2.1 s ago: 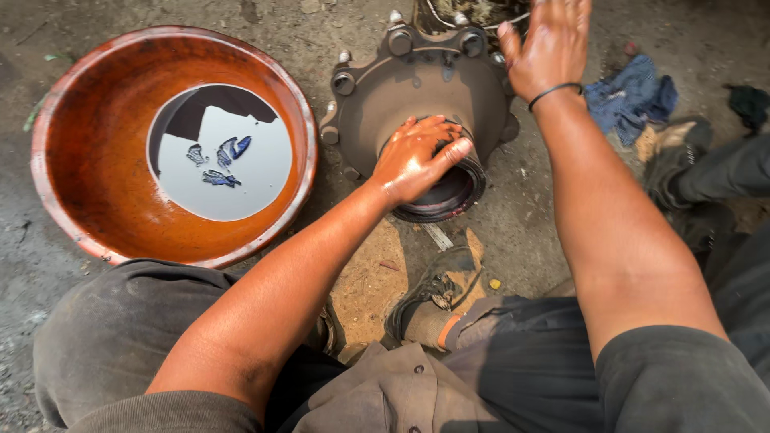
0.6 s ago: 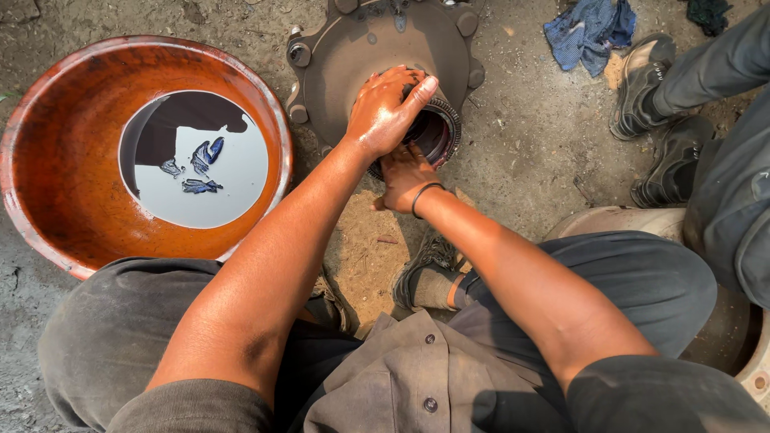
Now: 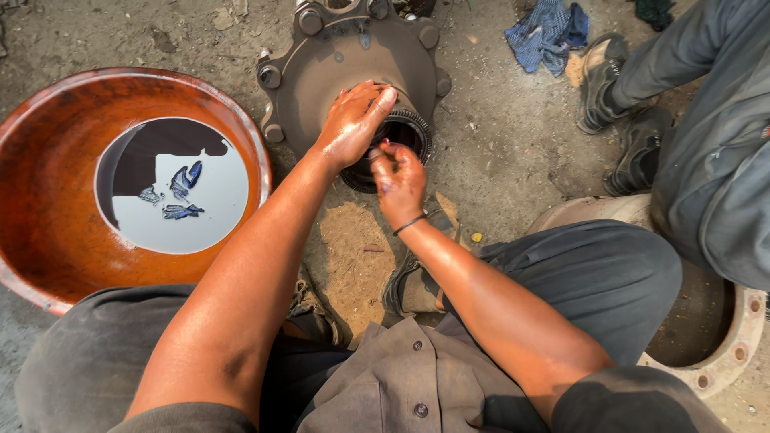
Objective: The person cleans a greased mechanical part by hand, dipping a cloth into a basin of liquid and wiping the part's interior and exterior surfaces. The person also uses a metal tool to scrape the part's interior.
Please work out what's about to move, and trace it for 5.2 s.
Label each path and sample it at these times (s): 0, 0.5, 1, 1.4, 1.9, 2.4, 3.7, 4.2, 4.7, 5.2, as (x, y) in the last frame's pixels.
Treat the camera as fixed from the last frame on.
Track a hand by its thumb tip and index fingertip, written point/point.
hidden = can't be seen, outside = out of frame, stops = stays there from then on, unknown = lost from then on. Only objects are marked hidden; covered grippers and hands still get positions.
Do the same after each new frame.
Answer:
metal wheel hub with studs: (359, 87) (351, 84) (340, 71) (332, 85) (348, 96) (345, 93) (349, 91) (353, 91) (356, 83) (352, 90)
left hand: (388, 95)/(390, 93) (401, 104)/(388, 97) (398, 100)/(382, 91) (389, 98)/(377, 92) (385, 100)/(382, 98) (383, 99)/(379, 96) (377, 89)/(377, 90) stops
right hand: (377, 149)/(378, 148) outside outside (398, 3)/outside (399, 185)/(385, 155) (401, 178)/(387, 143) (381, 180)/(373, 145) (380, 197)/(375, 155) (362, 178)/(362, 165) (400, 179)/(405, 162)

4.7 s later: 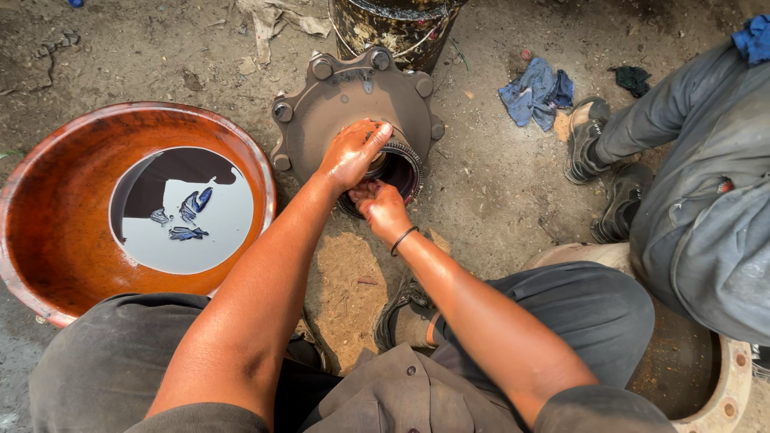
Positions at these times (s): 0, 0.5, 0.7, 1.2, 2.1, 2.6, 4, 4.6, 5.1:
right hand: (360, 208)/(361, 197) (395, 212)/(401, 197) (396, 212)/(400, 200) (419, 200)/(399, 162) (382, 248)/(378, 240) (364, 209)/(348, 169) (369, 210)/(364, 202) (448, 22)/(454, 32) unknown

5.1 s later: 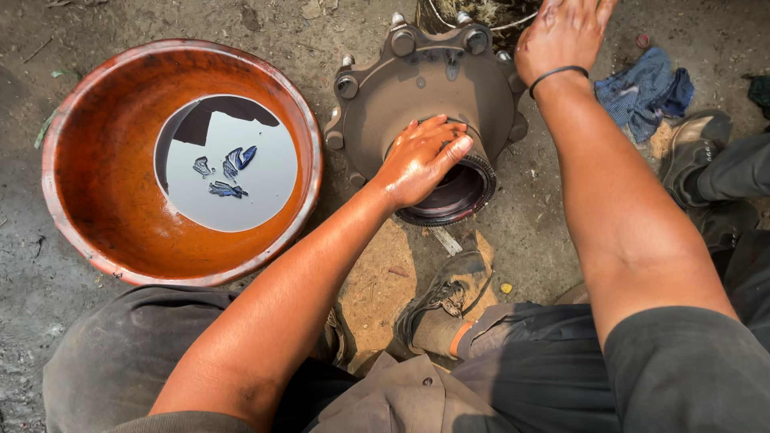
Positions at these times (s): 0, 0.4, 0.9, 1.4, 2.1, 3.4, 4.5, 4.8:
metal wheel hub with studs: (428, 120) (424, 133) (424, 140) (422, 140) (421, 132) (420, 141) (433, 138) (432, 139)
left hand: (463, 144)/(460, 140) (466, 149)/(463, 142) (464, 151)/(460, 147) (462, 153)/(458, 150) (473, 158)/(458, 146) (458, 153)/(455, 145) (467, 160)/(457, 150) (473, 163)/(455, 143)

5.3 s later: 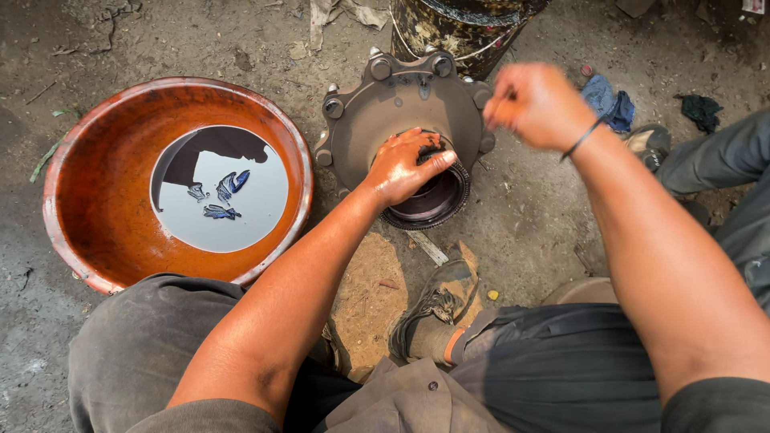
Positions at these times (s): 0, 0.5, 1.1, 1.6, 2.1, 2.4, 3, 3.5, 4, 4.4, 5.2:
metal wheel hub with studs: (407, 136) (404, 129) (407, 130) (407, 129) (403, 128) (399, 135) (402, 147) (412, 155) (415, 156) (418, 156) (417, 165)
left hand: (451, 159)/(437, 144) (449, 169)/(430, 145) (453, 172)/(434, 148) (453, 172)/(434, 145) (450, 175)/(430, 150) (447, 174)/(428, 148) (446, 167)/(437, 155) (450, 177)/(445, 167) (375, 112)/(397, 126) (334, 102)/(367, 117) (398, 119)/(366, 115)
right hand: (487, 109)/(499, 111) (480, 47)/outside outside (557, 11)/outside outside (456, 53)/outside (450, 126)/(461, 126) (461, 143)/(463, 145) (457, 147)/(458, 148) (455, 151)/(456, 149) (454, 182)/(458, 176)

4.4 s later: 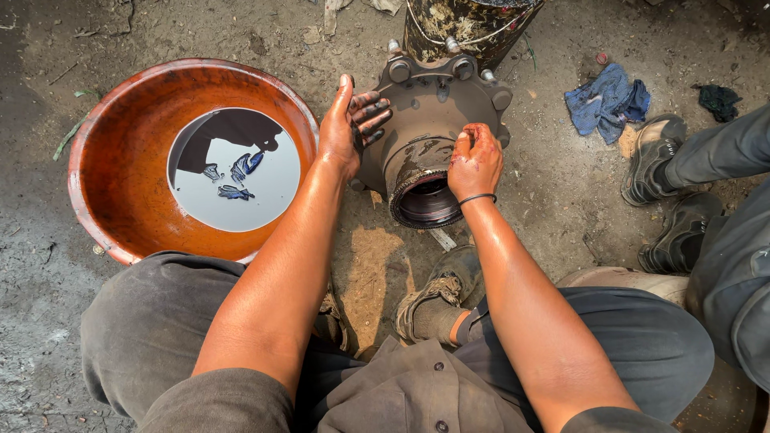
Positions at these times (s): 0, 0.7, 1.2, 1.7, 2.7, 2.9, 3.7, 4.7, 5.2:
metal wheel hub with studs: (427, 137) (426, 146) (428, 156) (428, 153) (418, 146) (416, 143) (416, 152) (421, 131) (419, 123)
left hand: (344, 79)/(377, 96) (409, 98)/(376, 93) (414, 113)/(380, 98) (426, 117)/(414, 84) (422, 116)/(384, 100) (422, 118)/(384, 98) (422, 131)/(390, 99) (410, 93)/(391, 57) (399, 93)/(371, 78)
right hand: (465, 133)/(466, 132) (463, 164)/(467, 158) (456, 178)/(469, 167) (539, 140)/(550, 144) (514, 78)/(531, 77) (509, 83)/(527, 83) (504, 100)/(520, 100) (513, 103)/(502, 125) (486, 64)/(492, 78)

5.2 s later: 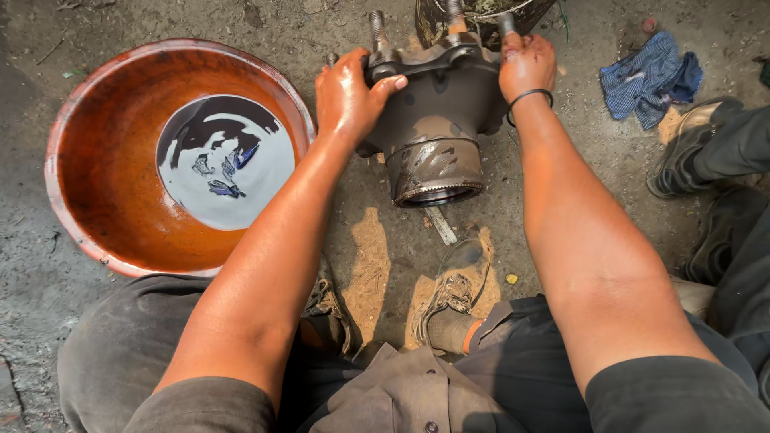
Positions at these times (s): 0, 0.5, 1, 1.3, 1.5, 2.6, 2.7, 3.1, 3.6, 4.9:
metal wheel hub with studs: (431, 111) (453, 114) (454, 124) (459, 160) (456, 185) (434, 188) stops
soaked dark blue cloth: (226, 172) (226, 172) (226, 172) (226, 172) (226, 172) (226, 172) (226, 172) (251, 162) (214, 140) (144, 152)
left hand: (406, 76)/(374, 58) (448, 73)/(417, 32) (454, 104)/(425, 67) (448, 158)/(423, 118) (433, 211)/(415, 176) (274, 161)/(242, 159) (279, 165)/(237, 153) (281, 181)/(271, 180) (259, 102)/(270, 113) (222, 126)/(248, 125)
right hand: (514, 29)/(521, 45) (558, 62)/(553, 84) (563, 75)/(555, 95) (562, 112)/(549, 132) (545, 155)/(542, 164) (477, 79)/(471, 73) (457, 88)/(450, 81) (367, 118)/(361, 112) (278, 104)/(265, 114) (228, 143)/(215, 133)

